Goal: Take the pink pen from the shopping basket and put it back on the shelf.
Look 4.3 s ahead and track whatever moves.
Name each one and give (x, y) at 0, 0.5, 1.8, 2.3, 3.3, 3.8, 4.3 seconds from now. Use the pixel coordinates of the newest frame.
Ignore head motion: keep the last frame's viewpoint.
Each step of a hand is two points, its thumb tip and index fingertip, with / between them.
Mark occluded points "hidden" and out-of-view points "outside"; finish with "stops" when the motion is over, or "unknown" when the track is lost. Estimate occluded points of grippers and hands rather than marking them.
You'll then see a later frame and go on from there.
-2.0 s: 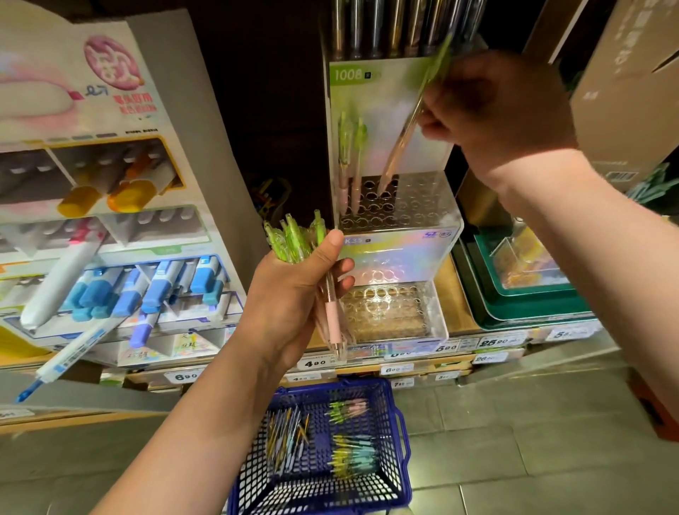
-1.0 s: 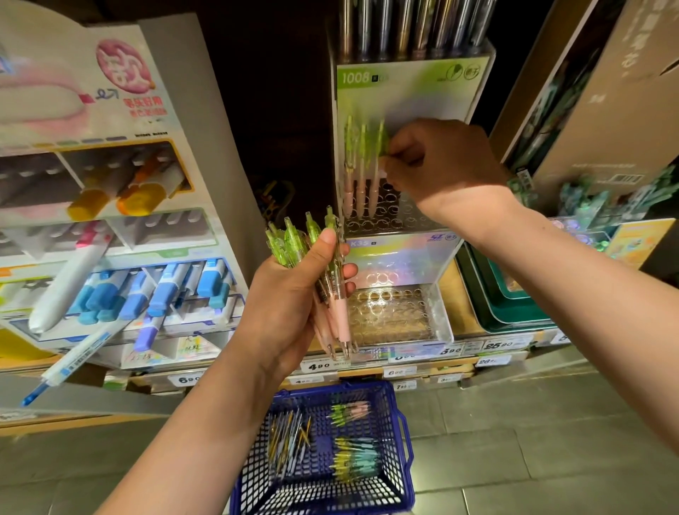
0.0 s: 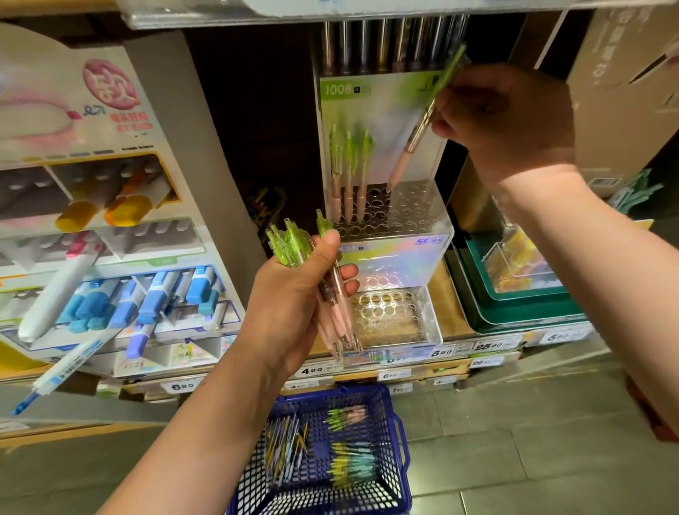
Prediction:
bunch of pink pens with green tops: (315, 285) (312, 284) (304, 304) (302, 307) (310, 301) (314, 308) (310, 310)
pink pen with green top: (423, 122) (377, 171) (375, 178) hidden hidden hidden hidden
pink pen with green top: hidden hidden (357, 140) (340, 186) hidden hidden hidden
pink pen with green top: hidden hidden hidden (325, 299) (376, 140) (353, 173) hidden
left hand: (337, 237)/(341, 246) (332, 238)/(339, 248) (324, 258)/(326, 270) (318, 265)/(323, 263) (325, 257)/(338, 259) (317, 250)/(333, 258) (318, 258)/(334, 256)
right hand: (439, 97)/(437, 88) (382, 149)/(381, 143) (367, 120)/(363, 114) (345, 168)/(348, 180) (395, 109)/(388, 112) (360, 144)/(359, 144) (331, 211)/(348, 228)

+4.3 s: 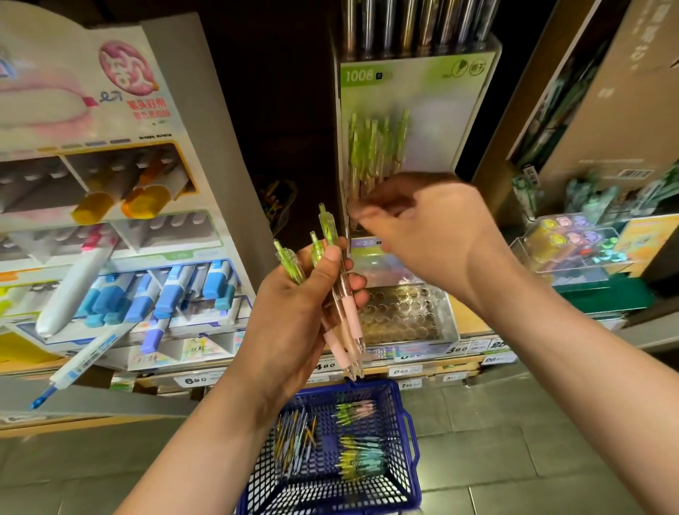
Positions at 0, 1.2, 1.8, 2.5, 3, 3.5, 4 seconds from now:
pink pen with green top: (343, 278) (383, 174) hidden hidden hidden hidden hidden
pink pen with green top: hidden (325, 283) (367, 239) (433, 144) (401, 163) hidden hidden
pink pen with green top: hidden (309, 315) (348, 296) (337, 333) (359, 284) (369, 247) (389, 143)
left hand: (336, 253)/(351, 251) (319, 275)/(354, 261) (376, 252)/(399, 267) (361, 250)/(356, 271) (362, 266)/(371, 254) (369, 251)/(368, 228) (338, 256)/(336, 244)
right hand: (349, 204)/(366, 222) (389, 147)/(385, 154) (347, 228)/(371, 244) (448, 104)/(446, 100) (407, 136)/(406, 138) (399, 185)/(399, 207) (392, 121)/(403, 116)

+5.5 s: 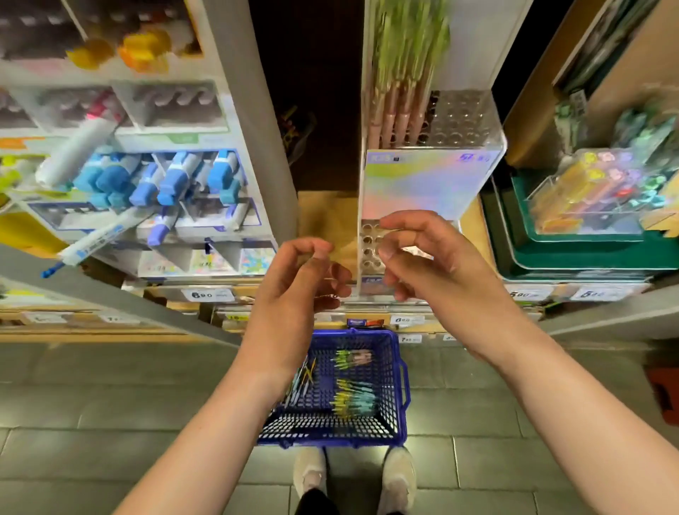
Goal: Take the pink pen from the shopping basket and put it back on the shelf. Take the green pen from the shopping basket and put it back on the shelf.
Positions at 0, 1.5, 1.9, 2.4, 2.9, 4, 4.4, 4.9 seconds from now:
bunch of pink pens with green tops: (353, 358) (353, 358) (353, 358) (353, 358) hidden (299, 367) (300, 368) (305, 366)
left hand: (324, 262)/(334, 259) (325, 363)/(326, 368) (317, 364)/(320, 367) (313, 364)/(316, 367) (308, 354)/(309, 353) (306, 357)/(306, 356) (307, 358)/(310, 359) (312, 354)/(317, 356)
right hand: (378, 260)/(376, 237) (356, 364)/(352, 362) (355, 359)/(346, 352) (351, 362)/(353, 360) (317, 370)/(320, 361) (347, 358)/(344, 358) (348, 359)/(346, 361) (311, 356)/(309, 353)

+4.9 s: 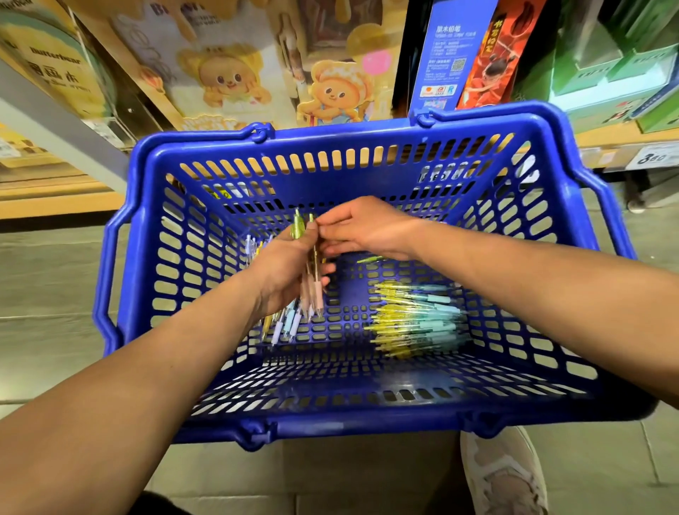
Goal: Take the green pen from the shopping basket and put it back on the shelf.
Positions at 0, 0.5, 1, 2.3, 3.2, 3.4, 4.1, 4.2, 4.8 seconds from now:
bunch of pink pens with green tops: (307, 271) (296, 268) (297, 262) (293, 265) (290, 271) (288, 269) (285, 266) (286, 266) (276, 270)
pink pen with green top: hidden hidden hidden hidden hidden hidden (405, 231) (405, 231) (384, 244)
left hand: (319, 226)/(331, 236) (314, 236)/(312, 241) (303, 225)/(312, 232) (301, 229)/(301, 233) (315, 236)/(305, 246) (313, 236)/(306, 246) (300, 226)/(301, 247) (304, 230)/(301, 246) (292, 244)/(294, 251)
right hand: (318, 234)/(311, 229) (398, 252)/(388, 256) (301, 242)/(304, 241) (307, 243)/(305, 242) (412, 237)/(390, 228) (416, 238)/(403, 241) (296, 249)/(301, 257) (296, 259)/(297, 269) (404, 240)/(378, 229)

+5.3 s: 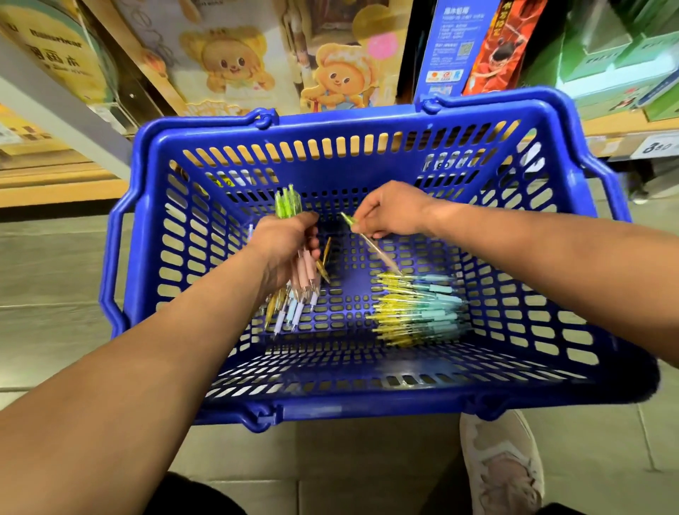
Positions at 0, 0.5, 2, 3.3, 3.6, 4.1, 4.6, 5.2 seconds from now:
bunch of pink pens with green tops: (298, 250) (344, 302) hidden hidden hidden hidden hidden hidden
pink pen with green top: (370, 243) (428, 218) hidden hidden hidden hidden hidden hidden
left hand: (319, 218)/(318, 228) (373, 222)/(386, 240) unknown
right hand: (351, 229)/(356, 228) (398, 164)/(397, 168) unknown

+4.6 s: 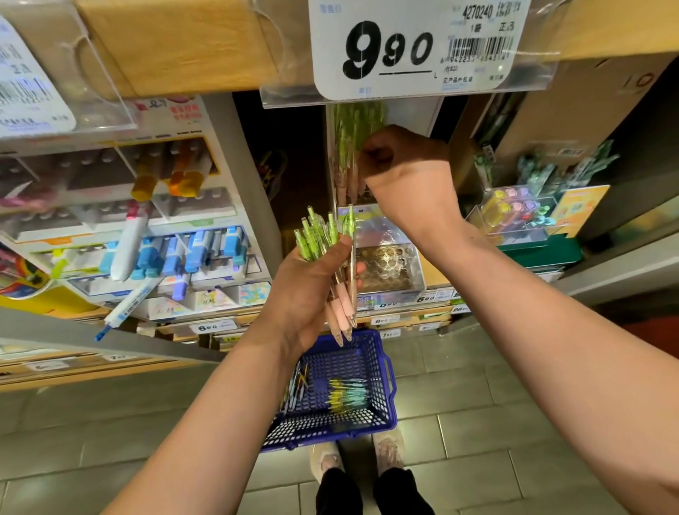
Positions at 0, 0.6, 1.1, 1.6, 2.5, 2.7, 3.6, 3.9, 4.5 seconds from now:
bunch of pink pens with green tops: (333, 276) (328, 254) (334, 236) (323, 244) (330, 243) (328, 252) (328, 258) (335, 254) (324, 265)
pink pen with green top: (353, 265) (354, 243) (371, 210) (375, 149) hidden hidden hidden hidden hidden
pink pen with green top: hidden hidden hidden hidden (378, 196) (406, 144) (381, 160) (381, 161) hidden
pink pen with green top: hidden hidden hidden hidden hidden hidden (343, 247) (352, 245) (370, 176)
left hand: (351, 242)/(352, 243) (356, 233)/(351, 244) (354, 208)/(362, 225) (336, 214)/(347, 222) (335, 206)/(359, 226) (336, 214)/(351, 222) (343, 227)/(355, 225) (351, 225)/(365, 235) (334, 225)/(351, 221)
right hand: (369, 152)/(363, 157) (347, 209)/(356, 212) (378, 187)/(380, 186) (381, 139)/(382, 133) (393, 166)/(388, 169) (422, 123)/(419, 118) (388, 151)/(386, 146) (364, 203)/(367, 215) (389, 162)/(389, 155)

